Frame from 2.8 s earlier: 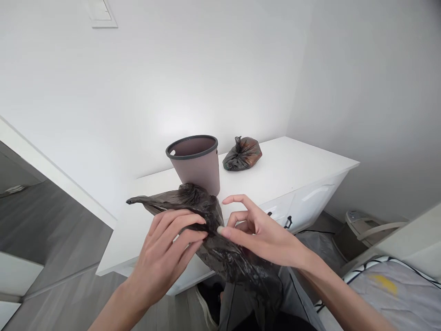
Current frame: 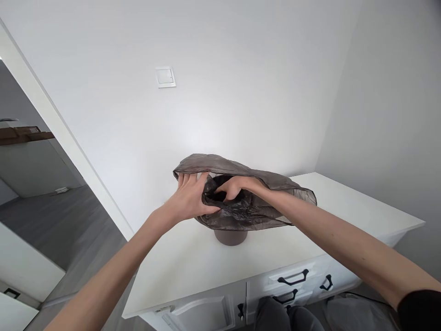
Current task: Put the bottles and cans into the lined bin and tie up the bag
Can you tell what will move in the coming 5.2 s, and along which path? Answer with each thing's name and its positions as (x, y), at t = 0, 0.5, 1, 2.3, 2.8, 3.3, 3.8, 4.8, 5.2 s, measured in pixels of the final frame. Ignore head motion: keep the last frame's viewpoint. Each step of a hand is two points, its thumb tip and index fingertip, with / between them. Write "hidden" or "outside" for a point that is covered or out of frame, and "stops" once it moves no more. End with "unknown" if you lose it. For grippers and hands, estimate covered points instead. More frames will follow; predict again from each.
dark translucent bin liner: (241, 195) (240, 192) (225, 192) (225, 207) (227, 208) (260, 222) (306, 207) (321, 198) (321, 198)
small mauve waste bin: (231, 225) (231, 225) (231, 225) (231, 225) (226, 216) (265, 232) (309, 214) (320, 202) (320, 202)
left hand: (219, 208)/(213, 170) (220, 184)/(217, 171) (199, 188)/(206, 192) (194, 254)/(191, 239) (194, 254)/(192, 242) (231, 194)/(234, 184) (226, 234)/(223, 223) (199, 253)/(193, 240) (198, 253)/(193, 240)

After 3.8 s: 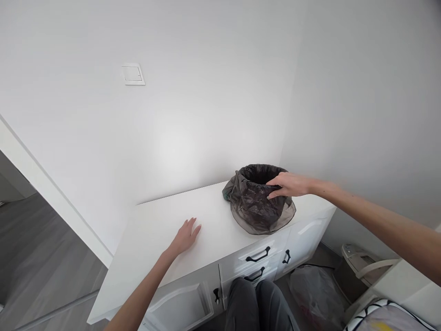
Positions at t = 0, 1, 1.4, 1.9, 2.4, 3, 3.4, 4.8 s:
dark translucent bin liner: (263, 197) (278, 188) stops
small mauve waste bin: (263, 200) (278, 191) stops
dark plastic bag with handles: (229, 190) (229, 190) (229, 190) (229, 190) (229, 190) (229, 190) (229, 190) (235, 183)
left hand: (199, 228)/(197, 220) (172, 250)/(167, 240) (172, 250)/(167, 239) (171, 252)/(167, 241) (171, 253)/(168, 241) (171, 252)/(168, 240) stops
right hand: (265, 198)/(273, 198) (238, 222)/(233, 210) (232, 225)/(233, 216) (231, 228)/(233, 218) (231, 229)/(232, 218) (230, 227)/(232, 217) (231, 226)/(232, 216) (238, 207)/(234, 196)

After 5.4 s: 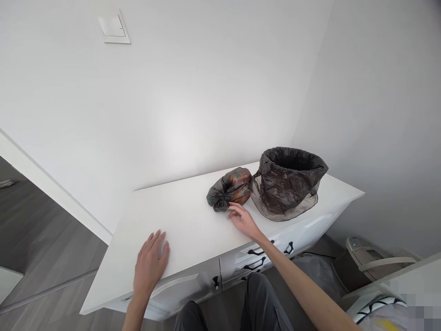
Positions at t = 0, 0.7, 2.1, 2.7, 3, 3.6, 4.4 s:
dark plastic bag with handles: (229, 189) (230, 195) (234, 198) (229, 196) (225, 196) (225, 198) (226, 201)
left hand: (168, 244)/(165, 233) (169, 243)/(167, 233) (219, 200)/(219, 200) (211, 202)/(210, 194) (189, 195)/(192, 195) (201, 207)/(194, 203) (216, 227)/(212, 233)
right hand: (234, 215)/(227, 209) (236, 208)/(234, 199) (241, 208)/(243, 209) (236, 211)/(237, 204) (248, 204)/(247, 210) (245, 210)/(244, 210) (245, 212)/(245, 212)

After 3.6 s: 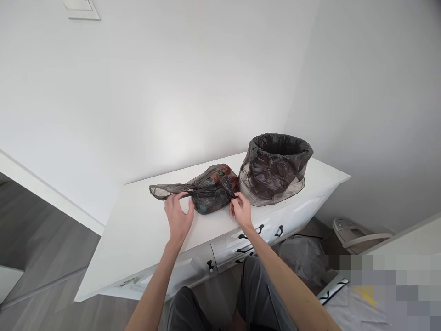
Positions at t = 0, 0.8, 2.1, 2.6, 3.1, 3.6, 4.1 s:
dark plastic bag with handles: (212, 188) (213, 191) (207, 195) (205, 195) (205, 194) (207, 192) (209, 189)
clear bottle with teal cap: hidden (205, 202) hidden (127, 193) stops
left hand: (187, 198)/(180, 195) (203, 216)/(200, 223) unknown

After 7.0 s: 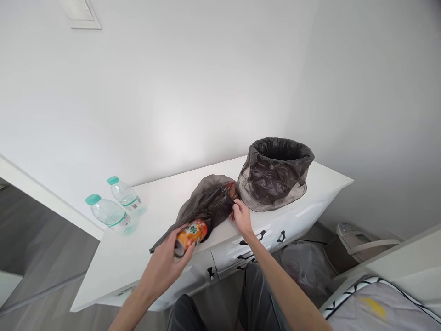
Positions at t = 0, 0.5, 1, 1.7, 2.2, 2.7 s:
dark plastic bag with handles: (207, 203) (203, 210) (204, 209) (210, 199) (215, 195) (206, 205)
orange soda can: (191, 236) (95, 256) (107, 242) stops
orange soda can: (232, 191) (232, 191) (232, 191) (232, 191) (231, 191) (210, 199)
left hand: (190, 242)/(186, 231) (99, 249)/(75, 252) unknown

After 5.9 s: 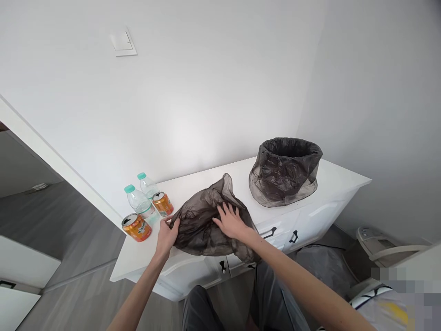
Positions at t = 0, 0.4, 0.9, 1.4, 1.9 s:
right hand: (212, 219)/(215, 207) (217, 221)/(218, 208) (230, 228)/(229, 208) (259, 231)/(248, 222) (184, 256)/(171, 231)

